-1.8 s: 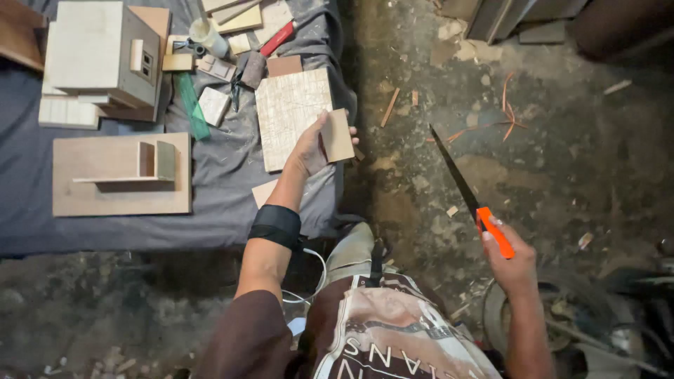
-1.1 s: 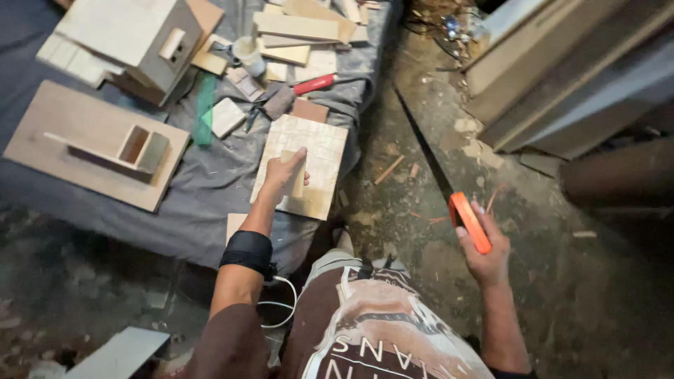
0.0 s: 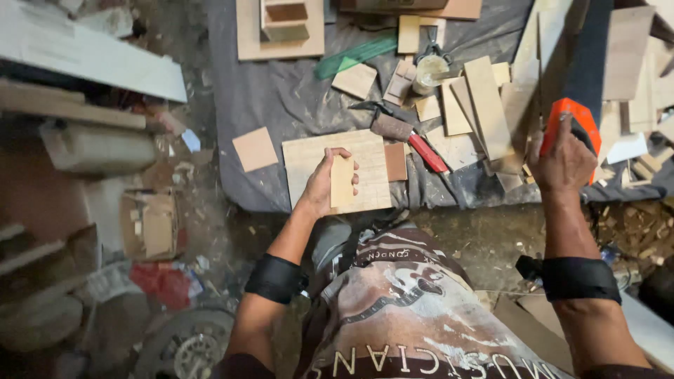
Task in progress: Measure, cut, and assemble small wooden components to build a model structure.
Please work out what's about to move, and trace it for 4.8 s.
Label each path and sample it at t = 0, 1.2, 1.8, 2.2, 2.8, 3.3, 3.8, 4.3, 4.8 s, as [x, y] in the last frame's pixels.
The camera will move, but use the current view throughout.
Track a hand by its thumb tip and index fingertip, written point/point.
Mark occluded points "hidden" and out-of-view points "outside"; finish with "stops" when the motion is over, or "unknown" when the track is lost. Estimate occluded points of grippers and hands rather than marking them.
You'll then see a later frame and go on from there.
hand saw with orange handle: [582, 79] [529, 96] stops
small pale rectangular wood piece: [342, 181] [333, 184] [353, 171] [333, 175] [346, 175] [347, 178] [363, 164] stops
curled sandpaper piece with blue backing: [392, 127] [392, 127] [392, 127] [401, 123] [365, 169] [353, 167] [397, 167] [376, 164] [380, 178]
left hand: [326, 149]/[347, 157] [325, 160]/[334, 165] [342, 173]/[344, 164] [339, 181]/[345, 170] [338, 173]/[338, 168] [338, 174]/[336, 167] [354, 177]/[360, 150] [350, 189]/[365, 172] [344, 194]/[365, 178]
right hand: [544, 136]/[571, 117] [340, 191]/[337, 177] [356, 179]/[356, 177] [407, 133]/[412, 121] [382, 177]/[370, 166] [365, 173]/[351, 164] [399, 176]/[406, 160] [371, 176]/[375, 159] [377, 187]/[381, 170]

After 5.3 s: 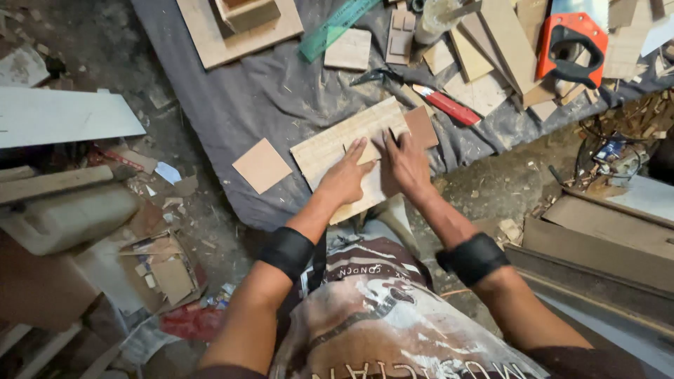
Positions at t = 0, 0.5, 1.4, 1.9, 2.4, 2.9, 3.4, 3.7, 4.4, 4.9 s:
small pale rectangular wood piece: [365, 148] [365, 151] [365, 146] [378, 138] [374, 144] [378, 146] [381, 142] [381, 145] [358, 166] [341, 155]
curled sandpaper piece with blue backing: [388, 138] [386, 147] [396, 113] [398, 143] [400, 146] [407, 161] [401, 135] [393, 147] [375, 162] [418, 129]
left hand: [354, 185]/[375, 161] [353, 184]/[370, 166] [357, 189]/[374, 160] [356, 179]/[377, 157] [355, 179]/[376, 162] [360, 170]/[364, 157] [370, 157]/[373, 142] [370, 158]/[373, 150] [352, 147]/[359, 157] [354, 160]/[344, 147]
right hand: [391, 155]/[384, 133] [392, 153]/[388, 131] [385, 129]/[392, 122] [401, 158]/[392, 141] [405, 154]/[394, 140] [416, 164]/[411, 154] [404, 148]/[407, 131] [400, 161]/[393, 139] [386, 184]/[364, 169] [422, 145]/[420, 112]

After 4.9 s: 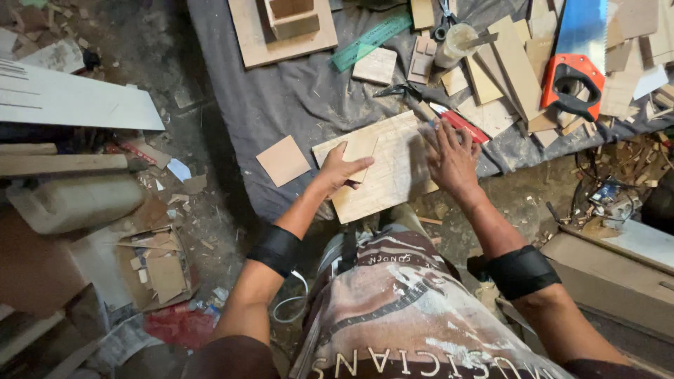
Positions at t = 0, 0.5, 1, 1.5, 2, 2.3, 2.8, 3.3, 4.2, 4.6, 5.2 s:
small pale rectangular wood piece: [359, 154] [369, 144] [378, 140] [370, 131] [356, 82] [340, 117] [331, 96] [372, 100] [403, 95] stops
curled sandpaper piece with blue backing: [432, 139] [506, 126] stops
left hand: [371, 159]/[362, 148] [377, 164]/[357, 135] [384, 164]/[375, 142] [360, 155]/[351, 123] [277, 126]/[268, 104] [291, 130]/[290, 117] [316, 109]/[316, 103] [344, 109]/[349, 95] [370, 92]/[392, 73] [385, 94]/[402, 80] [384, 96]/[396, 87]
right hand: [435, 152]/[436, 121] [379, 139]/[377, 122] [393, 131]/[380, 120] [394, 140]/[376, 116] [364, 104]/[371, 88] [353, 133]/[356, 114] [339, 109]/[354, 84] [375, 107]/[376, 107] [404, 107]/[408, 104] [408, 103]/[421, 95] [401, 103]/[414, 94]

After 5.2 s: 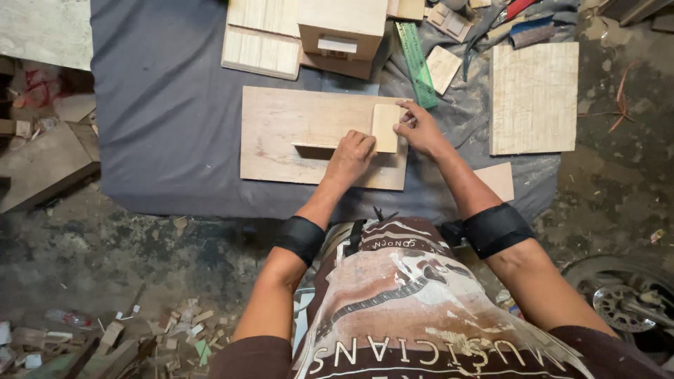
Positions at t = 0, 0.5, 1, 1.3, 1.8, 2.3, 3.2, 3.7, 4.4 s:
small pale rectangular wood piece: [386, 127] [381, 118] [384, 127] [379, 128] [370, 140] [374, 134] [374, 138] [406, 178] [389, 202]
left hand: [374, 155]/[375, 140] [369, 147]/[371, 133] [373, 156]/[375, 141] [374, 163]/[365, 124] [364, 171]/[365, 111] [370, 165]/[364, 105] [369, 169]/[359, 110] [402, 207]/[406, 160] [377, 207]/[376, 192]
right hand: [394, 129]/[397, 106] [391, 115]/[387, 94] [394, 121]/[391, 100] [397, 130]/[394, 107] [400, 146]/[401, 106] [408, 139]/[409, 99] [406, 136]/[403, 107] [407, 171]/[399, 157] [414, 198]/[412, 189]

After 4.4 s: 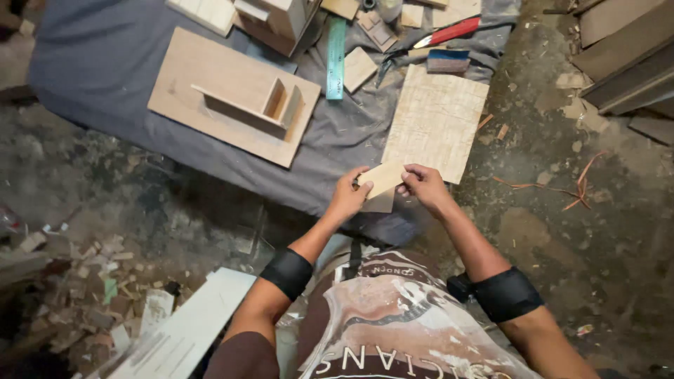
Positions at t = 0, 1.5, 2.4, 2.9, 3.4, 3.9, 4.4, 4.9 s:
small pale rectangular wood piece: [382, 178] [349, 185] [366, 176] [364, 179] [362, 182] stops
flat glue applicator stick: hidden [317, 23] [361, 8] [364, 2] outside [306, 113] [272, 115] [260, 117]
left hand: [370, 183]/[369, 170] [326, 223]/[329, 222] [380, 170]/[351, 161] [386, 30]/[341, 4] [372, 39]/[319, 32] [256, 182]/[244, 179] [239, 184]/[217, 172] [244, 177]/[233, 168]
right hand: [404, 175]/[400, 170] [388, 148]/[382, 128] [358, 1]/outside outside outside [319, 108]/[323, 109] [272, 136]/[273, 133] [261, 137]/[257, 135]

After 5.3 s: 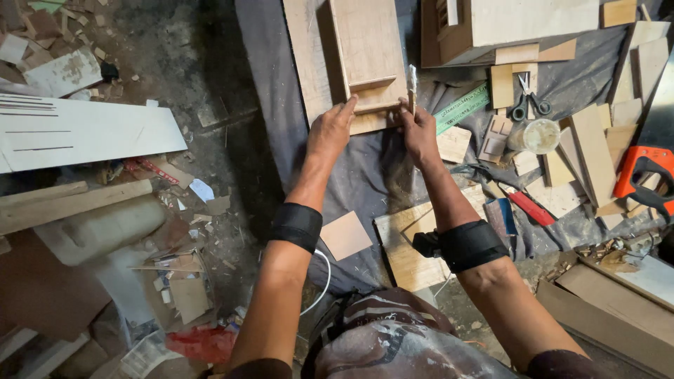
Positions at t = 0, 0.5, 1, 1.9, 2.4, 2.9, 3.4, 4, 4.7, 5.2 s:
flat glue applicator stick: [412, 89] [418, 93] [366, 95] [363, 88] [361, 101] [408, 82] [406, 89] [381, 79] [364, 78] [372, 78]
left hand: [354, 117]/[354, 96] [351, 119]/[339, 84] [350, 119]/[342, 95] [346, 121]/[342, 103] [335, 127]/[329, 107] [335, 126]/[329, 101] [367, 128]/[356, 88] [365, 126]/[357, 97] [357, 125]/[353, 105] [356, 126]/[353, 107]
right hand: [403, 107]/[397, 100] [428, 113]/[429, 99] [383, 113]/[382, 99] [377, 108]/[375, 95] [376, 118]/[373, 109] [419, 102]/[422, 92] [418, 104]/[418, 93] [398, 91]/[397, 81] [379, 90]/[376, 79] [390, 90]/[389, 82]

